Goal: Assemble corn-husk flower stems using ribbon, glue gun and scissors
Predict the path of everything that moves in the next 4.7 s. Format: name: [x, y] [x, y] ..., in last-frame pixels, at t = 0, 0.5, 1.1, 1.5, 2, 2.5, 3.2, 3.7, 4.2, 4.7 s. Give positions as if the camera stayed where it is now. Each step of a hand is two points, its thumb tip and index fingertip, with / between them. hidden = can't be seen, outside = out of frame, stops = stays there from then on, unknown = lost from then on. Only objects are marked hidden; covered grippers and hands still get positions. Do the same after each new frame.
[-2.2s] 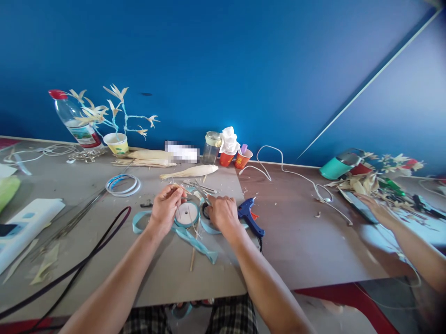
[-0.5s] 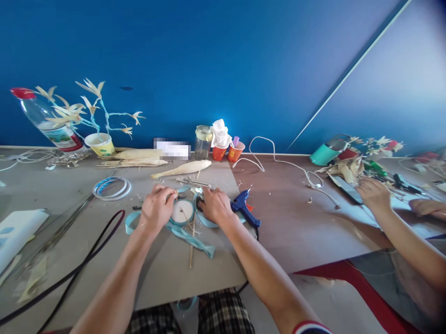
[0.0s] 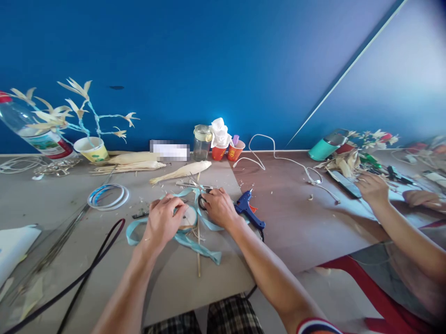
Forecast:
small corn-husk piece: hidden hidden hidden [186, 206] [192, 202] [197, 201] [196, 200] [202, 195] [193, 203] [195, 201]
left hand: [184, 205]/[183, 210] [183, 217]/[189, 221] [182, 221]/[188, 226] [184, 204]/[186, 206] [186, 202]/[190, 202] [186, 201]/[188, 204] [188, 204]/[190, 209] [186, 201]/[187, 206] [185, 201]/[187, 207] [188, 204]/[190, 209]
right hand: [205, 203]/[203, 200] [205, 202]/[208, 194] [202, 206]/[203, 194] [203, 207]/[199, 200] [194, 206]/[193, 205] [201, 196]/[201, 206] [207, 194]/[209, 209] [205, 196]/[203, 185] [198, 205]/[192, 206] [200, 199]/[204, 205]

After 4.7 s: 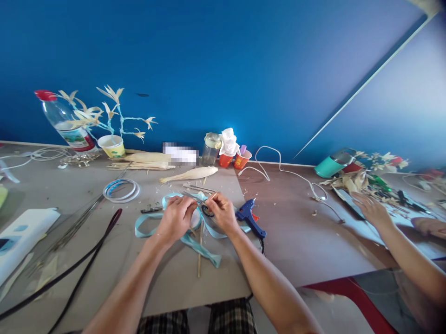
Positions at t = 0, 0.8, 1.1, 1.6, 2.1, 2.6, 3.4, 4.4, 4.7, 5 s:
left hand: [195, 204]/[195, 209] [203, 212]/[206, 209] [202, 209]/[205, 210] [200, 206]/[202, 210] [202, 209]/[205, 208] [197, 203]/[198, 207] [202, 208]/[203, 203] [201, 207]/[201, 208] [197, 205]/[199, 207] [196, 204]/[199, 204]
right hand: [207, 200]/[209, 206] [209, 201]/[214, 212] [208, 199]/[211, 213] [204, 206]/[200, 203] [207, 199]/[212, 210] [206, 207]/[203, 193] [211, 196]/[215, 207] [208, 199]/[206, 204] [210, 197]/[213, 206] [213, 194]/[214, 206]

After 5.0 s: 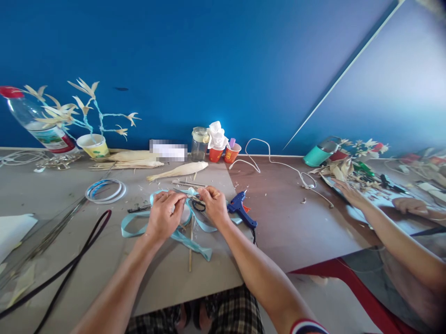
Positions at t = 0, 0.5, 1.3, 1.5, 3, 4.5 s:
left hand: [183, 199]/[187, 199] [183, 198]/[186, 201] [190, 201]/[190, 203] [192, 201]/[190, 204] [190, 206]/[188, 209] [185, 199]/[184, 203]
right hand: [200, 188]/[203, 200] [201, 186]/[202, 199] [193, 191]/[195, 205] [192, 194]/[191, 209] [193, 194]/[198, 206] [194, 196]/[192, 200]

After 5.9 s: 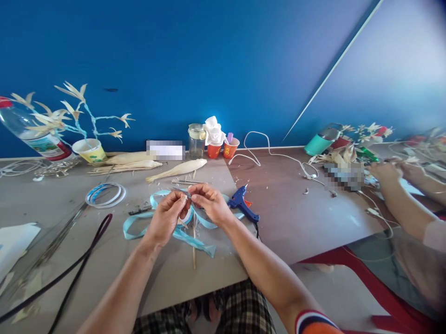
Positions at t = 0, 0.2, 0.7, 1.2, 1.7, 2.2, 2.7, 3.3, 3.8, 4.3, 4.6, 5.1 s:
small corn-husk piece: [187, 196] [187, 199] [191, 199] [191, 196] [190, 199] [188, 197] [188, 196] [181, 196] [167, 190] [188, 198] [186, 196] [184, 196]
left hand: [186, 197]/[185, 203] [191, 199]/[189, 204] [191, 201]/[190, 207] [190, 200]/[188, 205] [191, 202]/[190, 206] [191, 203]/[192, 209] [187, 201]/[189, 207] [179, 196]/[184, 202] [168, 190]/[167, 191] [187, 202]/[188, 205] [184, 199]/[182, 200] [185, 196]/[182, 195]
right hand: [191, 195]/[190, 193] [189, 199]/[186, 199] [194, 196]/[192, 201] [195, 195]/[190, 191] [190, 199]/[191, 203] [189, 195]/[200, 207] [191, 197]/[188, 198] [196, 192]/[194, 197] [198, 191]/[196, 196] [193, 199]/[190, 204] [195, 193]/[189, 193] [180, 203]/[183, 203]

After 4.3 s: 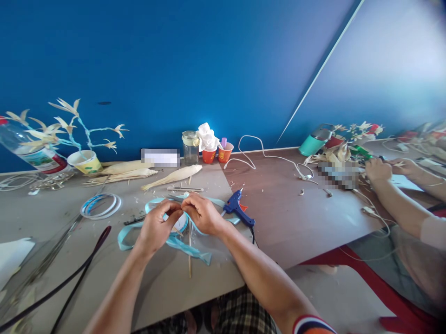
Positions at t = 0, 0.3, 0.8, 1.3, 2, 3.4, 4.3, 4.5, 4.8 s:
black-handled scissors: [175, 198] [175, 198] hidden hidden hidden [189, 203] [187, 196] [176, 205] [173, 206]
small corn-husk piece: [181, 206] [179, 204] [177, 204] [178, 206] [178, 207] [168, 200] [162, 200] [161, 200] [158, 201]
left hand: [181, 211]/[182, 213] [177, 207]/[176, 208] [177, 205]/[175, 203] [179, 208]/[178, 203] [179, 209]/[178, 205] [168, 201]/[164, 200] [161, 198]/[157, 198] [159, 199]/[154, 200] [162, 201]/[156, 203]
right hand: [186, 207]/[183, 212] [187, 201]/[182, 201] [173, 212]/[176, 212] [176, 211]/[182, 216] [181, 208]/[184, 212] [196, 207]/[195, 200] [184, 210]/[179, 196] [177, 222]/[176, 202] [180, 221]/[176, 203]

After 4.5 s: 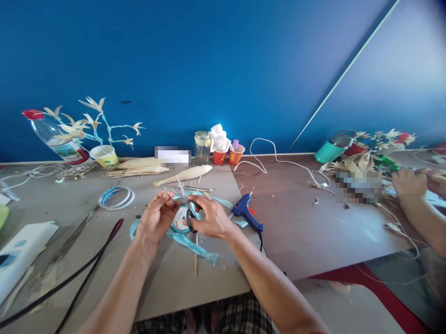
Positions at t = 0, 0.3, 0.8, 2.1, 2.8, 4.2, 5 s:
black-handled scissors: [187, 202] [184, 203] [185, 203] [202, 200] [212, 209] stops
small corn-husk piece: [172, 197] [170, 198] [170, 196] [177, 196] [191, 199] [202, 191] [198, 201]
left hand: [171, 196]/[166, 196] [174, 198]/[168, 199] [176, 198]/[171, 201] [180, 197]/[170, 192] [192, 205]/[183, 194] [179, 202]/[181, 202] [194, 221]/[197, 209]
right hand: [187, 219]/[186, 199] [189, 218]/[186, 201] [192, 215]/[187, 201] [207, 206]/[210, 198] [195, 202]/[187, 198] [205, 195]/[203, 198] [201, 200]/[200, 204]

